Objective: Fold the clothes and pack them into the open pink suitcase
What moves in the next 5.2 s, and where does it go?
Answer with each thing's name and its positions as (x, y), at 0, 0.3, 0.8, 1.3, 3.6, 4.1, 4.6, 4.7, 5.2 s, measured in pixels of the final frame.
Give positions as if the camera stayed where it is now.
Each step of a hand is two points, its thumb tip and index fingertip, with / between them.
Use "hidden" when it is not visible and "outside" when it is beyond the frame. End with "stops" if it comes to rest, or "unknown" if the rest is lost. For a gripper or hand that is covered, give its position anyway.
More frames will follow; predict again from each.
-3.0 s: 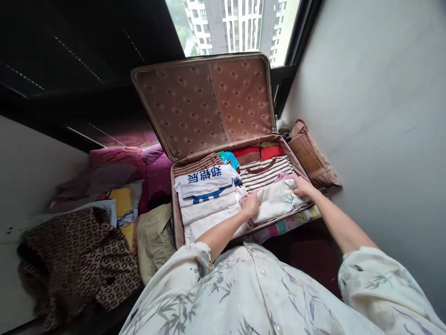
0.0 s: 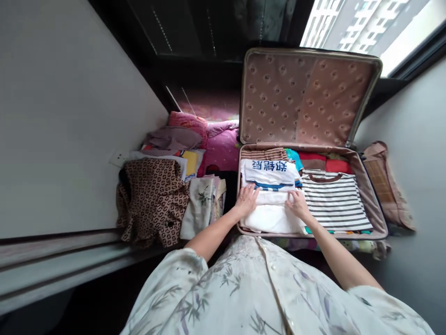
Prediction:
white shirt with blue Chinese characters: (270, 173) (270, 173) (272, 174) (271, 172) (223, 207) (222, 203) (227, 207) stops
plain white folded clothes: (270, 216) (270, 216) (270, 216) (270, 216) (270, 216) (270, 216) (268, 202) (269, 203) (274, 202)
left hand: (255, 205)/(259, 190) (253, 200)/(260, 189) (264, 186)/(270, 175) (257, 174)/(257, 167) (231, 223)/(225, 216) (222, 223)/(213, 212) (251, 206)/(255, 198) (253, 199)/(258, 191) (253, 177)/(260, 172)
right hand: (287, 201)/(285, 193) (287, 204)/(283, 190) (286, 204)/(281, 189) (286, 174)/(287, 163) (214, 192)/(215, 187) (228, 181)/(222, 175) (283, 204)/(275, 194) (281, 201)/(274, 192) (288, 176)/(283, 173)

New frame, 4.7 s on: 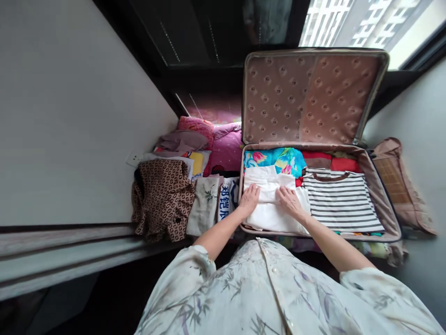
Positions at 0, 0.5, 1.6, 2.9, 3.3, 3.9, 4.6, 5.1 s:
plain white folded clothes: (272, 202) (276, 200) (278, 203) (268, 194) (267, 194) (272, 195) (200, 198) (198, 200)
left hand: (255, 197)/(260, 190) (254, 175)/(261, 171) (267, 214)/(262, 203) (258, 200)/(251, 187) (261, 195)/(251, 186) (265, 193)/(256, 185) (199, 204)/(192, 191) (211, 210)/(201, 198)
right hand: (283, 200)/(276, 191) (289, 174)/(285, 172) (297, 219)/(293, 218) (271, 191)/(277, 184) (269, 193)/(272, 191) (273, 194)/(270, 190) (214, 202)/(215, 191) (234, 193)/(235, 182)

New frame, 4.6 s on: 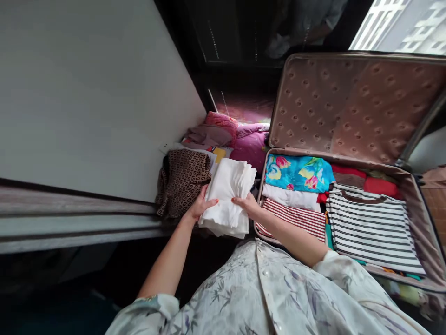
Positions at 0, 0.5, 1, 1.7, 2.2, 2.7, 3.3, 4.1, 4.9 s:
plain white folded clothes: (227, 196) (227, 199) (214, 198) stops
turquoise floral garment: (300, 173) (300, 173) (294, 173) (275, 178) (260, 218) (235, 203) (237, 199) stops
white shirt with blue stripe: (291, 197) (291, 197) (291, 197) (291, 197) (291, 197) (291, 197) (291, 197) (298, 186) (319, 222)
left hand: (219, 200)/(213, 186) (227, 207)/(220, 194) (238, 210)/(233, 195) (263, 193)/(263, 174) (252, 219)/(251, 214) (225, 213)/(221, 206) (271, 206)/(273, 200) (283, 203)/(282, 185) (282, 217)/(284, 209)
right hand: (234, 201)/(235, 190) (252, 196)/(255, 184) (308, 169)/(322, 164) (286, 196)/(280, 197) (282, 198)/(282, 193) (233, 174)/(233, 167) (310, 218)/(312, 214) (299, 187)/(303, 186) (323, 218)/(323, 211)

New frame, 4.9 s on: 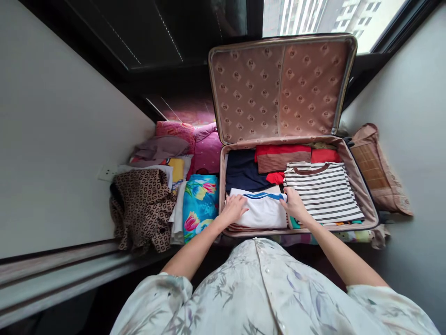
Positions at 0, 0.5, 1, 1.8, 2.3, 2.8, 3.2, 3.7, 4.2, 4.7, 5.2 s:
white shirt with blue stripe: (259, 208) (266, 201) (266, 201) (266, 201) (266, 201) (259, 198) (260, 210) (254, 195) (149, 211) (182, 211) (183, 208)
red and white striped shirt: (240, 228) (240, 228) (240, 228) (240, 228) hidden hidden hidden hidden hidden (194, 210) (189, 206)
red and brown knit sweater: (283, 157) (279, 157) (278, 156) (287, 161) (260, 213) (261, 216) (262, 224) (262, 215) (197, 209) (173, 208) (167, 202)
left hand: (246, 209)/(247, 201) (245, 220)/(249, 209) (235, 214)/(238, 208) unknown
right hand: (282, 198)/(282, 191) (291, 151)/(293, 150) (294, 152)/(298, 149) (307, 168)/(299, 160) (281, 214)/(278, 203) (278, 221)/(273, 202) (285, 227)/(274, 211) (287, 209)/(277, 194) (194, 187)/(183, 177) (169, 185)/(166, 173) (264, 186)/(265, 177)

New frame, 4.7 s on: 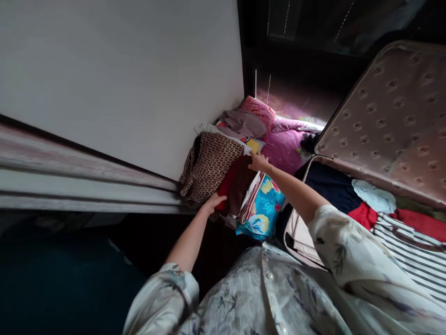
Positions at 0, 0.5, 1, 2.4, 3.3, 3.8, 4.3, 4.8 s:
black and white striped shirt: (411, 261) (411, 261) (422, 273) (418, 247) outside (245, 158) (239, 187) (239, 187)
dark red garment: (420, 223) (420, 223) (420, 223) (420, 223) (420, 223) (420, 223) (420, 223) (418, 238)
left hand: (229, 198)/(230, 194) (242, 192)/(239, 185) (380, 281)/(383, 270) (411, 256)/(429, 242) unknown
right hand: (248, 165)/(249, 152) (352, 225)/(354, 214) (414, 296)/(410, 278) outside outside (326, 165)/(324, 158) (373, 235)/(374, 222) (395, 240)/(427, 237)

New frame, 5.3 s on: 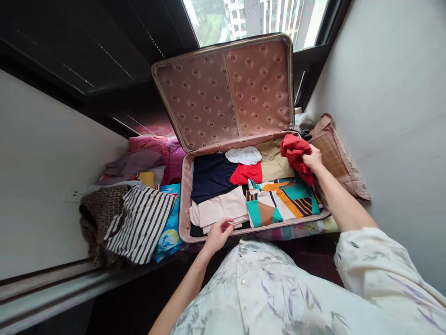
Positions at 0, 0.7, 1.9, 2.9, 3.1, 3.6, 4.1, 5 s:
dark red garment: (298, 155) (286, 196) (314, 211) (119, 209) (125, 209) stops
teal, orange and white geometric garment: (280, 202) (273, 210) (294, 186) (117, 242) (125, 245) (130, 244) stops
small white cloth: (243, 155) (243, 155) (243, 155) (243, 155) (243, 155) (243, 155) (243, 155) (243, 170)
left hand: (235, 226)/(235, 222) (262, 212)/(261, 209) (266, 196)/(265, 200) (79, 259)/(96, 242) (88, 271)/(99, 261) (129, 234)/(128, 229) (189, 223)/(191, 221) (206, 222)/(209, 221)
right hand: (300, 151)/(302, 150) (281, 206)/(279, 197) (304, 186)/(304, 183) (117, 229)/(107, 227) (128, 234)/(115, 231) (213, 199)/(210, 189) (248, 166)/(247, 168) (258, 182)/(256, 177)

